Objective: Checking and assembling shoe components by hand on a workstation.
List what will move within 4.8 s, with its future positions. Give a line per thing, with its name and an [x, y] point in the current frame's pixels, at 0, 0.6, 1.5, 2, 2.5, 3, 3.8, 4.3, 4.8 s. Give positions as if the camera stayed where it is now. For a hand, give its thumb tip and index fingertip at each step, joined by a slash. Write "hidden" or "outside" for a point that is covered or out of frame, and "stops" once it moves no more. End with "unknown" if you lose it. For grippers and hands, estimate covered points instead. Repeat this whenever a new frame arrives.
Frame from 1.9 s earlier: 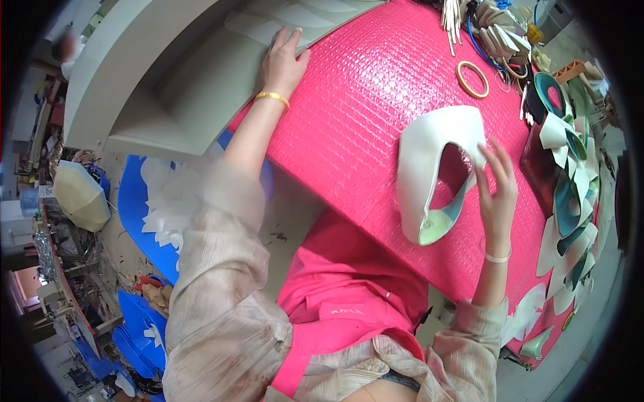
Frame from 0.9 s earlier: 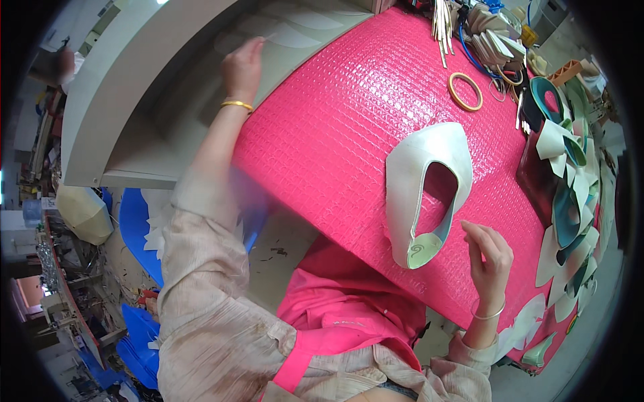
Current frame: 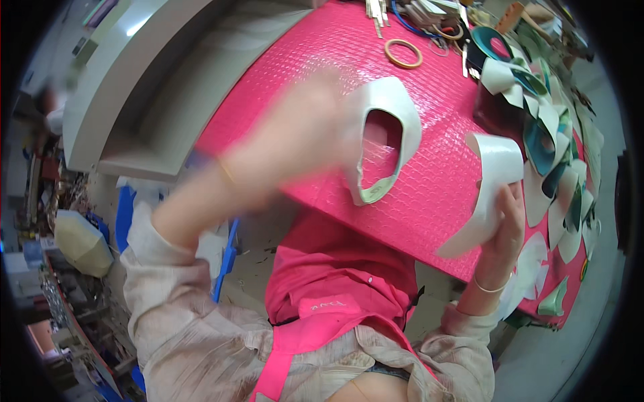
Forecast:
white shoe upper with green and teal lining: [402, 131] [441, 97] [438, 147] [453, 151] [453, 116] [442, 111] [425, 127] [441, 124] [423, 117]
white heel stiffener sheet: [493, 186] [510, 132] [506, 126] [524, 124] [494, 158] [462, 157] [420, 189] [434, 175] [420, 147]
left hand: [354, 129]/[350, 98] [443, 108]/[464, 133] [492, 89]/[483, 105] [505, 71]/[500, 95] [434, 168]/[432, 158] [419, 192]/[428, 182] [416, 207]/[419, 163] [419, 190]/[423, 182] [396, 93]/[412, 113]
right hand: [497, 181]/[492, 147] [492, 149]/[505, 123] [465, 172]/[514, 143] [465, 156]/[502, 143] [498, 165]/[504, 149] [467, 127]/[470, 122] [451, 158]/[450, 149] [477, 109]/[446, 122] [419, 169]/[414, 170]

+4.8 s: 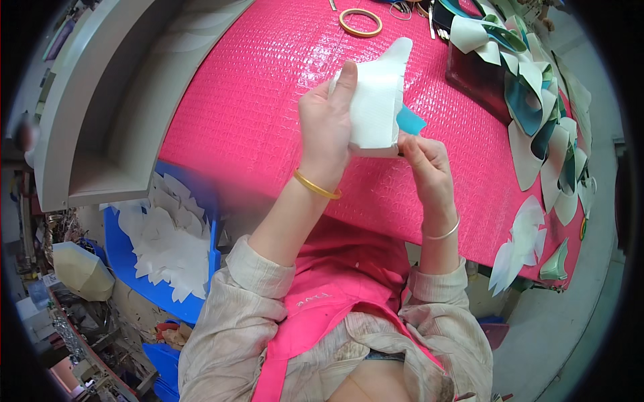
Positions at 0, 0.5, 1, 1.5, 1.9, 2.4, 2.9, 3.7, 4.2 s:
white shoe upper with green and teal lining: [382, 85] [379, 83] [403, 82] [386, 94] [367, 78] [368, 118] [396, 91] [414, 118] [406, 127]
white heel stiffener sheet: [374, 121] [375, 118] [423, 127] [396, 124] [369, 73] hidden hidden hidden hidden
left hand: [345, 64]/[369, 83] [349, 71]/[367, 85] [411, 171]/[410, 162] [383, 131]/[398, 132] [351, 108]/[335, 86] [294, 92]/[283, 96] [315, 39]/[382, 30] [386, 156]/[408, 162] [363, 174]/[398, 164]
right hand: [384, 144]/[380, 146] [382, 132]/[384, 150] [452, 104]/[420, 112] [422, 126]/[395, 112] [359, 99]/[363, 90] [382, 72]/[388, 85] [428, 84]/[440, 67] [444, 77]/[429, 91] [463, 72]/[436, 100]

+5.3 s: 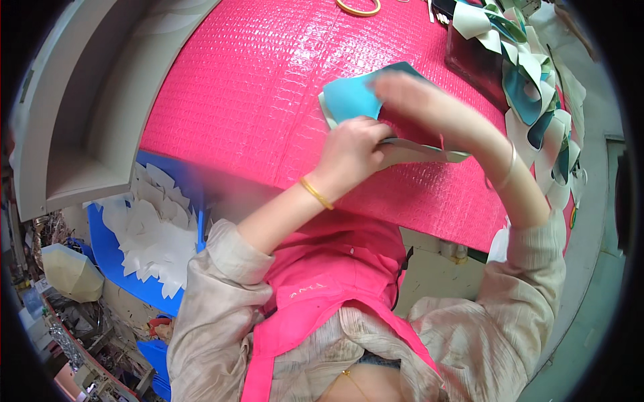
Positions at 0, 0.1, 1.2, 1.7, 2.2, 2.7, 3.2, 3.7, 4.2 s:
white shoe upper with green and teal lining: [357, 100] [369, 95] [364, 74] [343, 97] [333, 95] [340, 107] [341, 106] [350, 99] [436, 103]
white heel stiffener sheet: [408, 156] [392, 156] hidden [383, 132] hidden hidden hidden hidden hidden
left hand: [382, 155]/[387, 136] [382, 153]/[386, 142] [385, 134]/[383, 126] [374, 146]/[364, 141] [375, 137]/[358, 129] [372, 170]/[384, 146] [388, 170]/[397, 148] [410, 163]/[416, 144] [419, 152]/[419, 148]
right hand: [383, 107]/[367, 87] [412, 142]/[401, 121] [426, 129]/[422, 121] [400, 139]/[401, 131] [391, 137]/[396, 123] [392, 132]/[391, 123] [404, 127]/[402, 123] [417, 128]/[412, 119] [452, 130]/[447, 114]

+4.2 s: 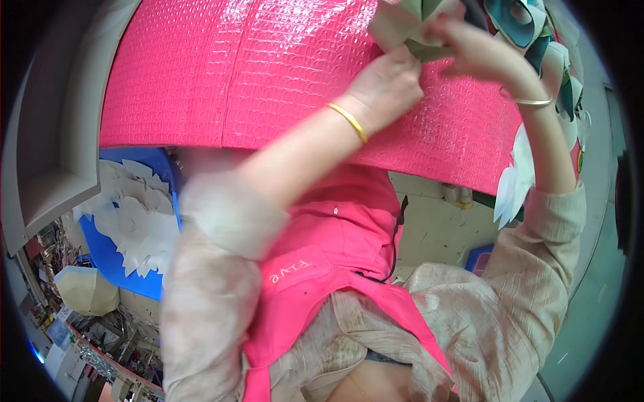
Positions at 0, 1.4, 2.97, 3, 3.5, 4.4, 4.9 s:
white shoe upper with green and teal lining: [408, 25] [374, 37] [329, 34] [330, 35] [345, 35] [340, 43] [341, 44]
left hand: [397, 82]/[397, 79] [331, 121]/[330, 113] [333, 117]/[334, 107] [335, 117]/[336, 105] [352, 113]/[355, 92] [345, 124]/[354, 93] [345, 124]/[353, 94]
right hand: [434, 54]/[424, 36] [398, 83]/[386, 63] [352, 83]/[346, 64] [354, 82]/[346, 63] [370, 70]/[353, 52] [362, 74]/[350, 62] [362, 78]/[353, 66]

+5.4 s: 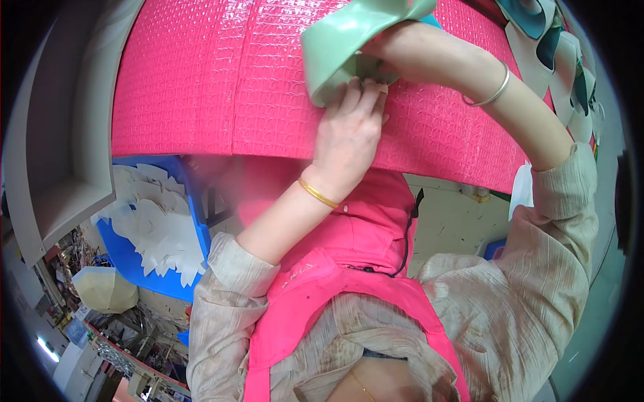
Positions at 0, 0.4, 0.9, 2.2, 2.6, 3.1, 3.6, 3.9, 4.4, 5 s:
white shoe upper with green and teal lining: [347, 35] [362, 38] [370, 34] [354, 51] [372, 29] [309, 62] [323, 83] [371, 82] [336, 60] [302, 96]
left hand: [384, 116]/[386, 85] [399, 112]/[392, 88] [405, 102]/[402, 72] [372, 146]/[379, 116] [419, 149]/[416, 124] [302, 126]/[288, 110] [291, 32]/[289, 36] [344, 92]/[324, 39] [299, 88]/[290, 77] [323, 166]/[321, 168]
right hand: [381, 65]/[376, 59] [398, 51]/[382, 40] [405, 41]/[381, 26] [439, 127]/[432, 107] [440, 125]/[430, 113] [350, 63]/[339, 50] [389, 83]/[368, 69] [394, 72]/[385, 70] [386, 82]/[378, 67] [336, 27]/[323, 16]

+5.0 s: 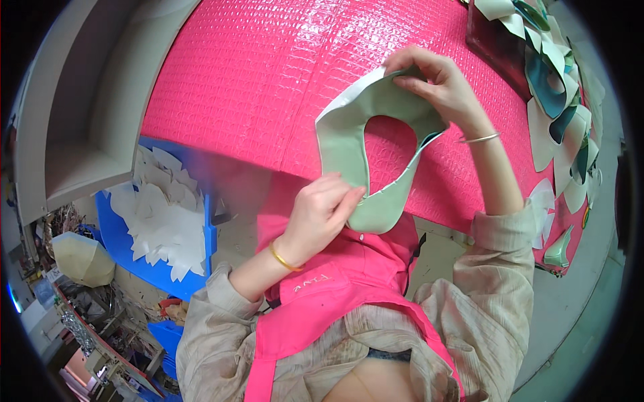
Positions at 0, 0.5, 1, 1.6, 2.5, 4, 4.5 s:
white shoe upper with green and teal lining: [352, 136] [383, 167] [382, 175] [377, 180] [399, 175] [408, 178] [382, 165]
left hand: [355, 200]/[352, 201] [355, 176]/[351, 147] [357, 150]/[358, 124] [371, 133]/[376, 110] [382, 165]/[385, 135] [415, 135]/[412, 127] [454, 130]/[453, 127]
right hand: [395, 82]/[386, 68] [360, 110]/[351, 97] [354, 104]/[347, 89] [374, 97]/[366, 79] [402, 113]/[398, 94] [450, 119]/[443, 109] [444, 174]/[440, 158]

